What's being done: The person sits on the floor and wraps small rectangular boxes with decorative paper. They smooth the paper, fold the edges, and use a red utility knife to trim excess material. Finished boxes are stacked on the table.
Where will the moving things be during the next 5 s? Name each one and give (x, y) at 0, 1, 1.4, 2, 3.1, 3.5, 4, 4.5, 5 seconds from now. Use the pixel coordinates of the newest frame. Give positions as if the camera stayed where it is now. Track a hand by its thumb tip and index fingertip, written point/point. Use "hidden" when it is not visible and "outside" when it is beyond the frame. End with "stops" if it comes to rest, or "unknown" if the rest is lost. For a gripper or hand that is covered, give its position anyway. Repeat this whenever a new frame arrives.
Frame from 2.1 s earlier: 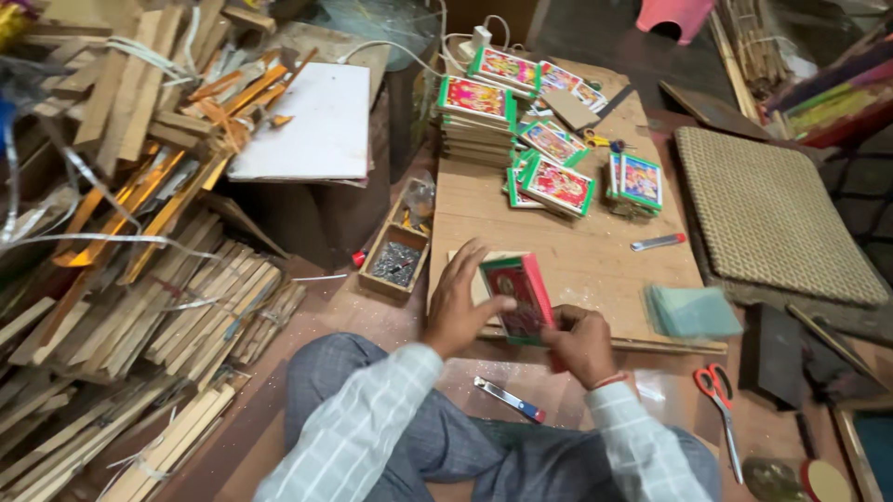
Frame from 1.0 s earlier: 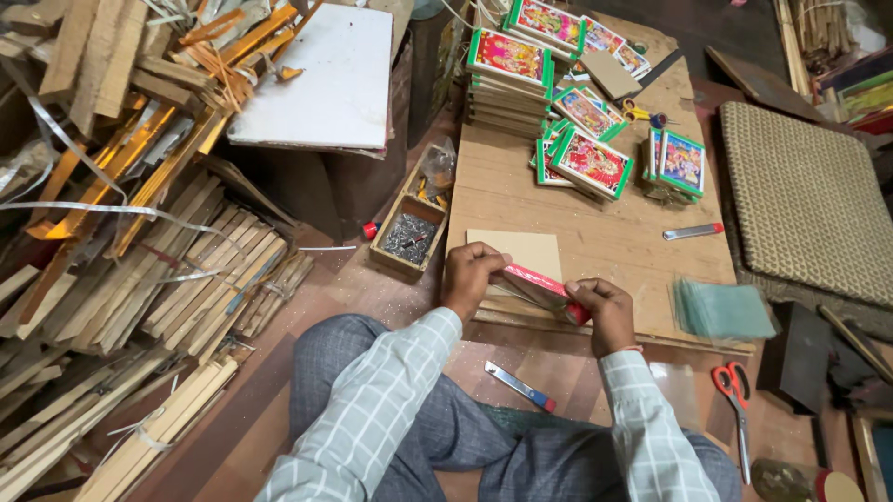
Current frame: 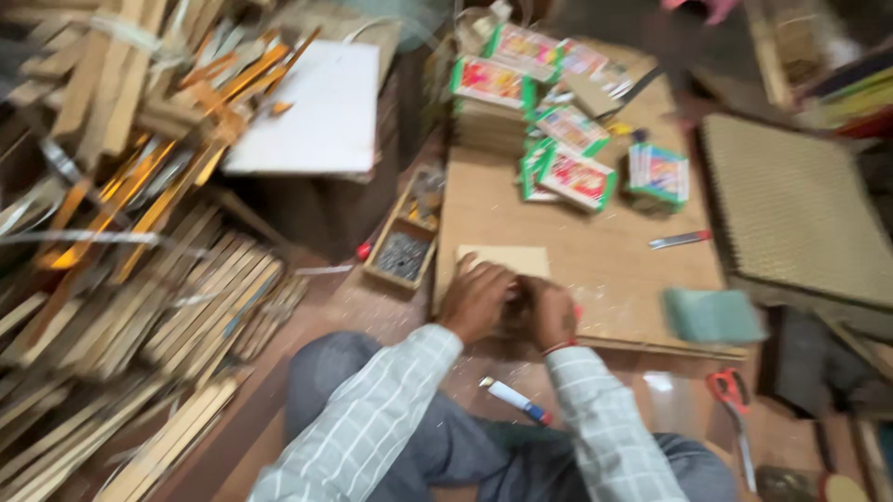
small roll of red tape: (576, 311) (570, 308) (564, 306) (550, 316) (540, 357) (537, 373) (524, 369) hidden hidden
left hand: (498, 288)/(509, 277) (486, 277)/(479, 250) (518, 297)/(534, 282) (544, 315)/(551, 308) (483, 271)/(487, 264) (502, 294)/(499, 277) (513, 405)/(524, 375) (476, 352)/(465, 351) (482, 349)/(476, 343)
right hand: (520, 298)/(517, 280) (515, 291)/(510, 279) (571, 304)/(587, 286) (565, 318)/(556, 312) (547, 302)/(543, 298) (547, 340)/(542, 337) (532, 336)/(527, 335) (529, 332)/(527, 332) (548, 345)/(545, 342)

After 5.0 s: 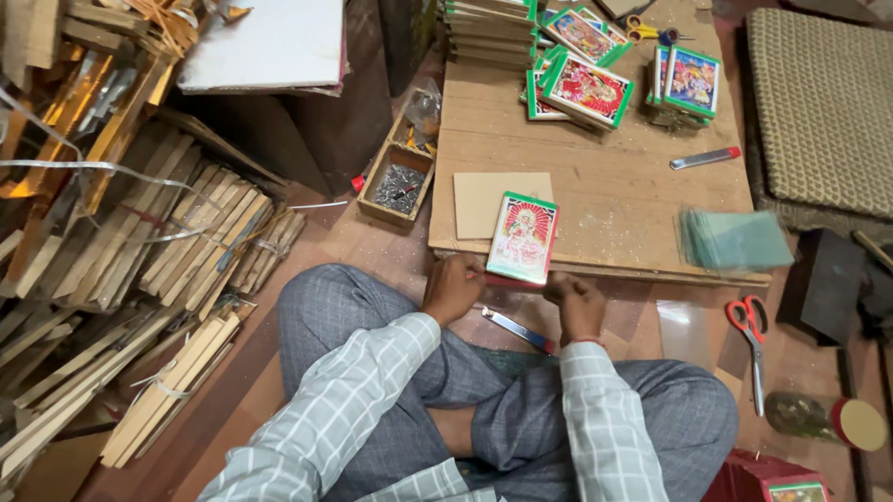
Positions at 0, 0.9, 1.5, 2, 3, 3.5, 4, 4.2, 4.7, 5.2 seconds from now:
small rectangular box with red deity picture and green border: (523, 238) (523, 238) (523, 238) (522, 241) (524, 241) (537, 247) (540, 254) (540, 251) (533, 225) (530, 229)
small roll of red tape: hidden hidden hidden hidden hidden (516, 308) (539, 325) (540, 317) (555, 285) (571, 250)
left hand: (486, 279)/(480, 273) (491, 269)/(480, 271) (491, 271)/(480, 273) (492, 272)/(482, 278) (500, 278)/(496, 283) (502, 240)/(490, 211) (502, 247)/(488, 213) (511, 239)/(506, 221) (529, 210)/(521, 200) (516, 207)/(516, 212)
right hand: (556, 275)/(554, 272) (544, 286)/(547, 283) (542, 286)/(546, 283) (547, 288)/(552, 275) (527, 274)/(528, 280) (543, 292)/(546, 288) (553, 299)/(555, 294) (557, 295)/(562, 292) (558, 231)/(560, 225) (559, 223)/(561, 228)

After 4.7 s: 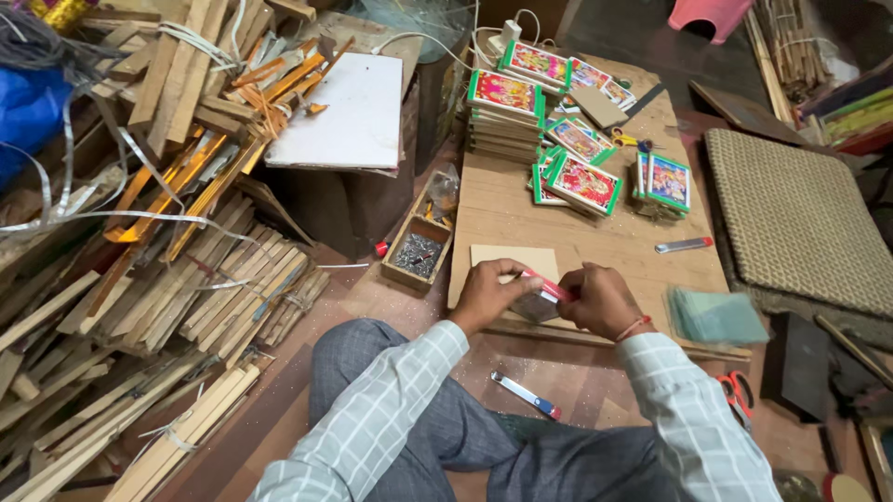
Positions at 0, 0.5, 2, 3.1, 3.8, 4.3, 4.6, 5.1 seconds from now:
small rectangular box with red deity picture and green border: (540, 297) (536, 301) (528, 296) (524, 310) (542, 317) (533, 316) stops
small roll of red tape: (559, 354) (573, 321) hidden (531, 365) hidden hidden hidden hidden
left hand: (537, 283)/(528, 274) (524, 280)/(523, 284) (518, 285)/(518, 278) (535, 379)/(521, 362) (530, 381)/(531, 371) (485, 337)/(463, 331) (487, 338)/(482, 323) (487, 342)/(481, 332)
right hand: (562, 303)/(564, 298) (562, 296)/(563, 301) (555, 299)/(551, 289) (548, 330)/(540, 331) (563, 339)/(562, 336) (556, 339)/(556, 337) (554, 337)/(553, 337) (568, 355)/(573, 341)

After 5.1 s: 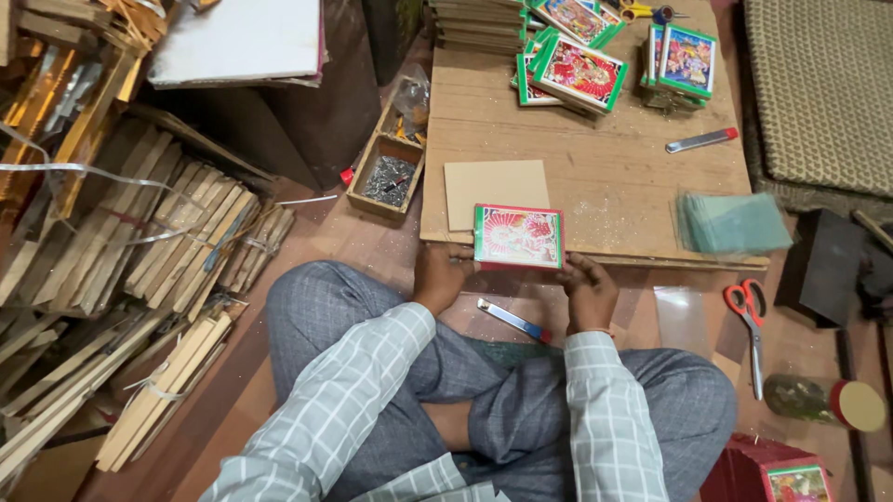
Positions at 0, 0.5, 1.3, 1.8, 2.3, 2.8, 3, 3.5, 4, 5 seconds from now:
small rectangular box with red deity picture and green border: (518, 236) (518, 236) (518, 236) (518, 236) (520, 238) (523, 240) (522, 240) (533, 240) (509, 202) (512, 210)
left hand: (477, 265)/(471, 254) (477, 262)/(472, 257) (479, 261)/(474, 261) (479, 259)/(475, 258) (476, 260)/(471, 258) (478, 263)/(478, 265) (482, 258)/(481, 262) (495, 264)/(495, 267) (487, 186)/(469, 164) (490, 180)/(484, 195)
right hand: (566, 272)/(572, 256) (565, 267)/(570, 260) (562, 274)/(567, 268) (565, 272)/(572, 262) (568, 271)/(570, 260) (519, 259)/(572, 255) (489, 259)/(580, 263) (516, 264)/(517, 260) (552, 219)/(555, 209) (551, 201)/(553, 208)

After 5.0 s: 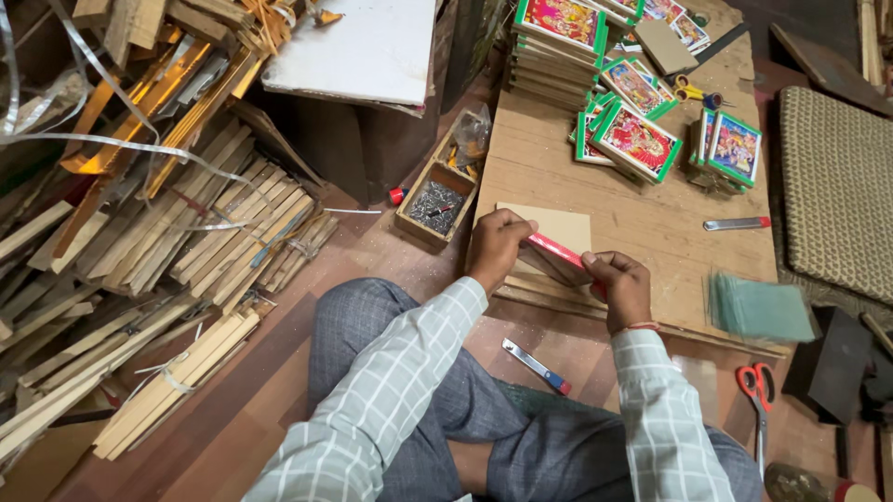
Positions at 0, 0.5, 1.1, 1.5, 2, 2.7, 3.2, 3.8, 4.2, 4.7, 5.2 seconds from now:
small rectangular box with red deity picture and green border: (555, 259) (538, 256) (535, 251) (531, 245) (533, 244) (568, 264) (539, 250) (545, 250) (544, 249) (546, 281) (542, 275)
small roll of red tape: hidden hidden hidden hidden hidden (597, 268) (589, 270) (570, 299) (558, 317) (544, 337) (536, 333)
left hand: (534, 225)/(525, 238) (532, 225)/(526, 235) (518, 235)/(522, 229) (517, 228)/(516, 218) (520, 227)/(522, 216) (549, 254)/(567, 236) (580, 265)/(585, 260) (510, 230)/(508, 220) (525, 225)/(520, 215) (528, 243)/(520, 240) (526, 369)/(535, 339)
right hand: (588, 255)/(588, 263) (557, 257)/(558, 245) (554, 255)/(553, 241) (553, 251)/(554, 238) (555, 253)/(555, 235) (583, 275)/(595, 256) (584, 274)/(595, 249) (594, 252)/(599, 238) (582, 261)/(585, 247) (562, 310)/(556, 306) (551, 304)/(544, 302)

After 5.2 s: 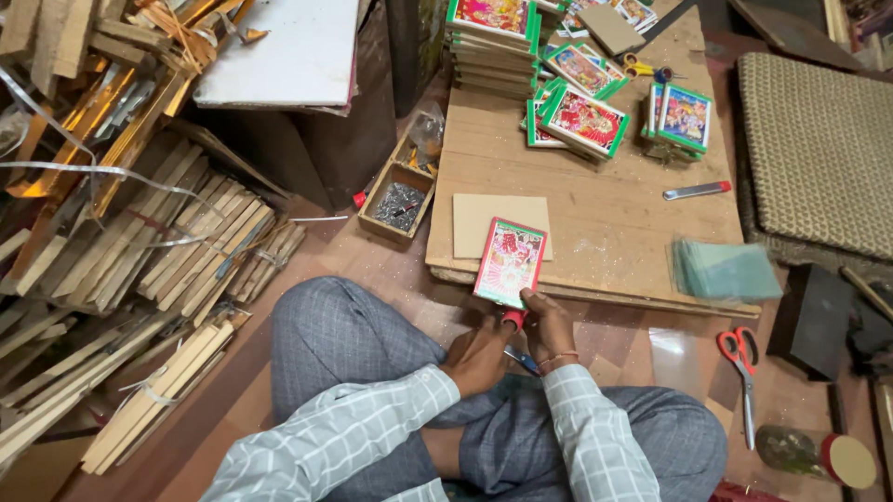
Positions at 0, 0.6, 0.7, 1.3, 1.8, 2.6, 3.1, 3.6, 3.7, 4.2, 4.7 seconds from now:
left hand: (505, 356)/(511, 326) (502, 333)/(500, 319) (492, 316)/(486, 308) (500, 303)/(500, 302) (511, 356)/(506, 327) (476, 309)/(469, 312) (480, 305)/(467, 286) (484, 301)/(483, 297) (484, 303)/(482, 303) stops
right hand: (528, 290)/(521, 290) (527, 291)/(523, 289) (527, 291)/(523, 289) (526, 289)/(520, 291) (522, 288)/(516, 289) (522, 290)/(519, 293) (545, 295)/(538, 297) (536, 312)/(541, 307) (536, 312)/(541, 309) (536, 312)/(539, 311) (540, 308)/(545, 296)

